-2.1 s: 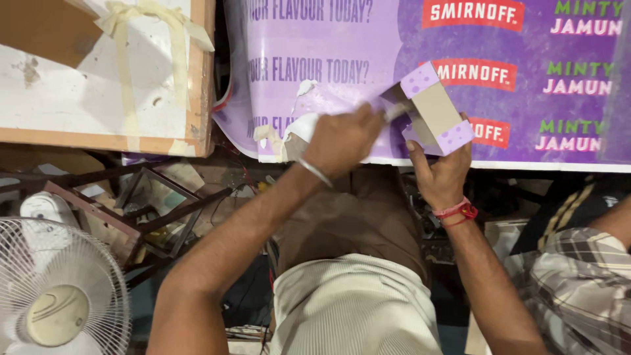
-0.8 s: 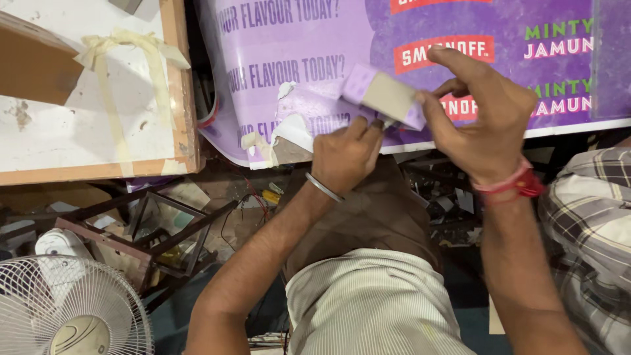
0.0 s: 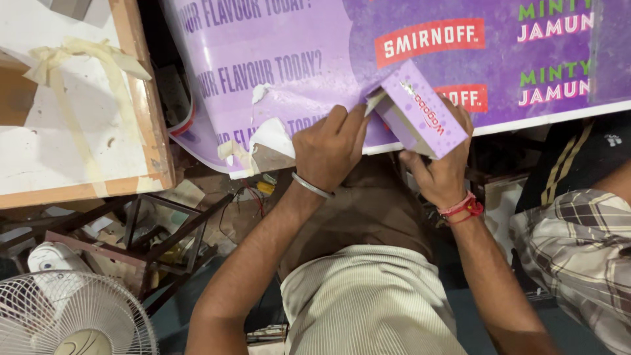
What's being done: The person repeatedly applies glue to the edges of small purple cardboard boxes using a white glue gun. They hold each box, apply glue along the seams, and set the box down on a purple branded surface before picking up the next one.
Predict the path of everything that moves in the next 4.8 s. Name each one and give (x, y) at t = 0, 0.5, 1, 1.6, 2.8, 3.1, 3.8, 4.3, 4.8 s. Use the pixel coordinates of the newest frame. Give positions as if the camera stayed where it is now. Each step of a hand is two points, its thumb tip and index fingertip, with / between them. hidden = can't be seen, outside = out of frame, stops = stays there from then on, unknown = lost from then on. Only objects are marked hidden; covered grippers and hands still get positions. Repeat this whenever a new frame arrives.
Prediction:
flat white stick tool: (368, 106) (385, 123) (397, 143) (291, 93) (295, 91) (293, 90) (295, 90) (290, 91) (289, 92)
small purple cardboard box: (415, 110) (416, 107) (413, 105) (418, 80) (439, 110) (428, 117) (423, 124) (342, 134) hidden
left hand: (363, 126)/(359, 114) (378, 138)/(379, 127) (391, 151)/(387, 145) (294, 97)/(285, 91) (298, 93)/(289, 87) (297, 93)/(289, 85) (296, 94)/(288, 87) (290, 97)/(282, 86) (292, 97)/(283, 92)
right hand: (400, 151)/(419, 114) (404, 141)/(415, 116) (395, 147)/(413, 113) (408, 131)/(419, 118) (460, 67)/(458, 45) (416, 91)/(402, 78) (399, 90)/(402, 86) (373, 81)/(357, 68) outside

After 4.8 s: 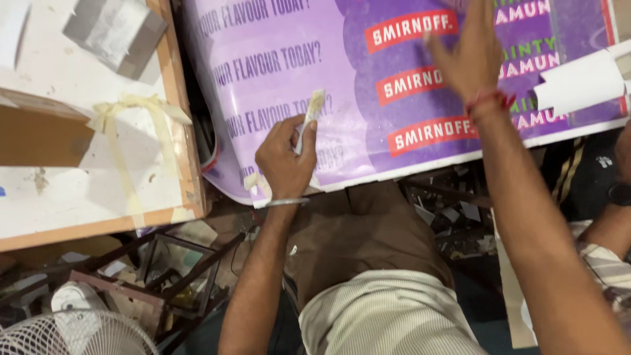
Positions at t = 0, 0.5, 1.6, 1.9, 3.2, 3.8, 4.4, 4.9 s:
flat white stick tool: (310, 119) (312, 115) (327, 108) stops
small purple cardboard box: hidden (458, 83) (432, 120) (427, 123) (413, 119) (420, 118) (417, 115) (415, 114)
left hand: (312, 124)/(303, 119) (313, 120)/(305, 115) (414, 157)/(406, 145) (415, 148)/(401, 144) (412, 155)/(395, 147) (401, 150)/(401, 145) (392, 164)/(412, 151) (402, 144)/(401, 144)
right hand: (425, 22)/outside (467, 111)/(469, 114) (419, 159)/(432, 155) (414, 148)/(429, 139) (412, 159)/(429, 151) (416, 156)/(423, 151) (420, 151)/(421, 144) (418, 148)/(424, 148)

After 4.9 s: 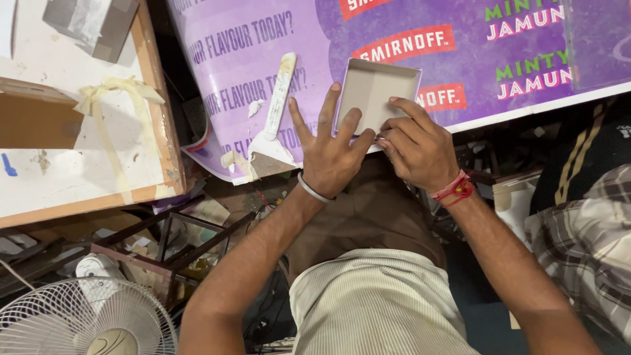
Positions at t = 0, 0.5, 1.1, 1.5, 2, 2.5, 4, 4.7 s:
flat white stick tool: (280, 96) (279, 103) (316, 137) (341, 109) (336, 92) hidden (338, 100) (338, 90)
small purple cardboard box: (378, 101) (375, 112) (368, 90) (352, 100) (360, 98) (362, 101) (382, 100) (376, 85)
left hand: (365, 132)/(364, 132) (329, 122)/(296, 83) (313, 144)/(311, 133) (337, 123)/(334, 116) (330, 115)/(332, 107) (352, 146)/(356, 132) (339, 110)/(333, 105) (338, 101)/(334, 100)
right hand: (380, 136)/(386, 137) (412, 139)/(452, 89) (397, 76)/(378, 51) (349, 108)/(356, 70) (359, 114)/(371, 78) (356, 109)/(371, 74) (383, 132)/(406, 111) (376, 131)/(401, 107)

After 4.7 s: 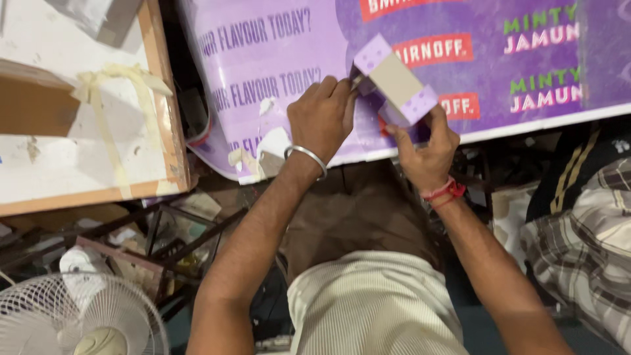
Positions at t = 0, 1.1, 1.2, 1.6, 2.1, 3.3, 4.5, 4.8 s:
flat white stick tool: (355, 84) (374, 123) (373, 123) (377, 135) (363, 101) (368, 99) (339, 121) (307, 106)
small purple cardboard box: (392, 82) (395, 84) (397, 83) (374, 83) (413, 101) (412, 108) (411, 99) (410, 114)
left hand: (354, 95)/(350, 93) (366, 135)/(362, 136) (372, 135)/(364, 134) (378, 141)/(370, 139) (358, 117)/(353, 111) (372, 142)/(374, 130) (344, 128)/(341, 122) (310, 105)/(303, 105)
right hand: (389, 126)/(416, 104) (393, 125)/(419, 107) (390, 126)/(421, 102) (358, 114)/(382, 36) (400, 140)/(484, 100) (416, 153)/(448, 125) (425, 121)/(467, 76) (446, 98)/(449, 62)

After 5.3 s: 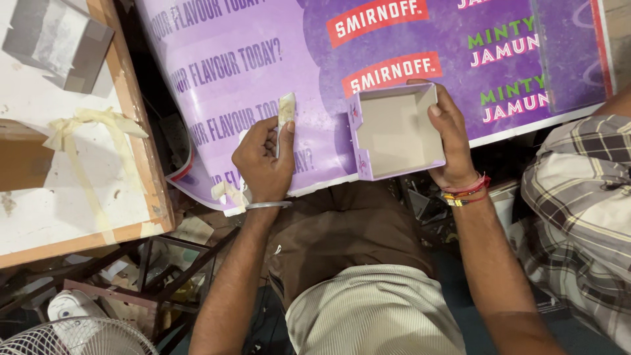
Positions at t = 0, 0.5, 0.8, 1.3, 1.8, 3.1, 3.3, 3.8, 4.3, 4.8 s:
small purple cardboard box: (396, 132) (389, 131) (388, 129) (384, 159) (340, 176) (332, 144) (330, 148) (328, 154) (330, 151) (334, 149)
left hand: (291, 123)/(281, 122) (290, 118)/(281, 114) (291, 117)/(283, 113) (290, 116)/(280, 114) (282, 117)/(277, 115) (277, 124)/(270, 122) (278, 123)/(271, 122) (288, 121)/(281, 120) (288, 120)/(281, 119) (277, 120)/(275, 120)
right hand: (429, 108)/(412, 86) (374, 98)/(369, 89) (371, 94)/(372, 86) (368, 121)/(354, 112) (339, 137)/(336, 128) (365, 107)/(353, 96) (362, 112)/(348, 102) (352, 110)/(347, 112) (357, 112)/(349, 111) (354, 114)/(352, 111)

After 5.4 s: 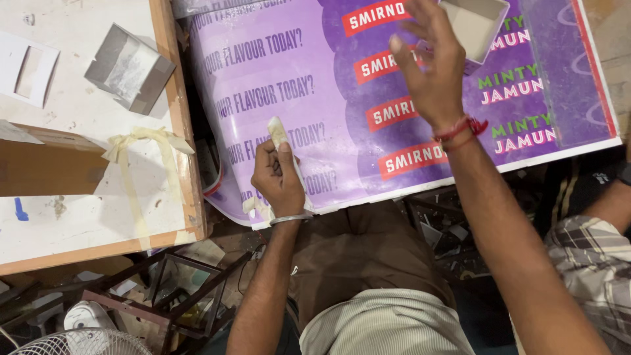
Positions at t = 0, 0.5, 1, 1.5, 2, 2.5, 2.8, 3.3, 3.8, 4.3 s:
small purple cardboard box: (470, 25) (435, 76) (392, 136) (386, 131) (382, 134) (384, 134) (380, 133) (379, 127) (382, 132) (382, 135)
left hand: (284, 141)/(287, 143) (281, 136)/(269, 113) (368, 177)/(359, 157) (365, 168)/(355, 159) (368, 162)/(354, 164) (361, 172)/(374, 157) (354, 168)/(368, 156) (367, 159)/(364, 156) (378, 160)/(362, 163) (377, 159)/(364, 162)
right hand: (392, 42)/outside (429, 116)/(461, 76) (392, 167)/(402, 142) (386, 164)/(397, 155) (383, 159)/(396, 159) (379, 160)/(377, 152) (378, 160)/(386, 158) (377, 156)/(388, 152) (378, 147)/(393, 150) (383, 146)/(395, 151)

